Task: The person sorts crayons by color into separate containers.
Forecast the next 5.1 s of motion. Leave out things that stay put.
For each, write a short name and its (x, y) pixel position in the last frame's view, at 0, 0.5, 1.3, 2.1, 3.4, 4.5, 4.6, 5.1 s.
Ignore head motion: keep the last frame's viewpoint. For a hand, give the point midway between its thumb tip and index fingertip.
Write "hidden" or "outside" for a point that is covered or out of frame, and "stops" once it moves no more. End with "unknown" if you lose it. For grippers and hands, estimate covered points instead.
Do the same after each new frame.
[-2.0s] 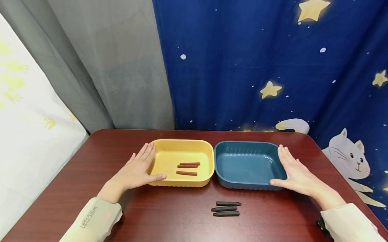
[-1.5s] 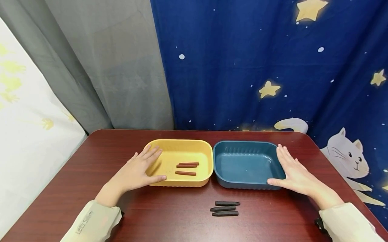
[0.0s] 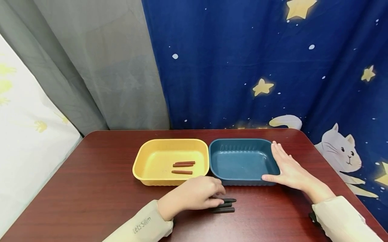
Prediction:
black crayon: (226, 200) (227, 200) (226, 203) (235, 198) (236, 171) hidden hidden hidden
left hand: (221, 200) (219, 205) (217, 205) (226, 201) (232, 174) (230, 168) (230, 168) (227, 176)

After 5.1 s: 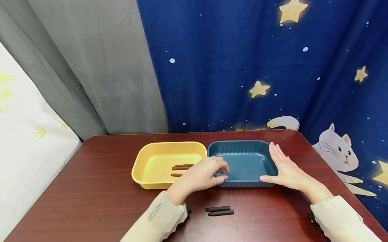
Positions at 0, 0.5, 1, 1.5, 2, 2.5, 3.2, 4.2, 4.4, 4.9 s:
black crayon: (218, 208) (218, 208) (218, 208) (225, 207) (224, 209) (224, 209) (224, 203) (233, 186) (235, 180) (241, 167)
left hand: (225, 177) (219, 188) (219, 203) (219, 209) (217, 212) (217, 211) (218, 205) (227, 188) (230, 182) (237, 170)

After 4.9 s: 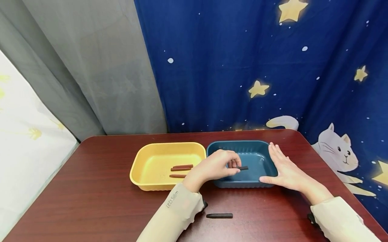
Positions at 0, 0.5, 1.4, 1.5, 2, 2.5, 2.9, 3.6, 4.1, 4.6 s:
black crayon: (241, 169) (239, 167) (234, 173) stops
black crayon: (219, 216) (219, 216) (219, 216) (219, 216) (219, 216) (219, 216) (219, 216) (225, 217) (226, 218) (230, 216)
left hand: (236, 171) (236, 169) (233, 170) (231, 170) (227, 181) (223, 202) (222, 215) (216, 221) (216, 220) (219, 217)

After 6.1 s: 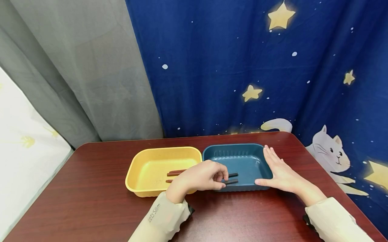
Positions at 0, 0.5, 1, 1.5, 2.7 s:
black crayon: (230, 182) (228, 173) (227, 166) (225, 165) (222, 169)
left hand: (222, 186) (222, 177) (221, 170) (219, 169) (217, 170)

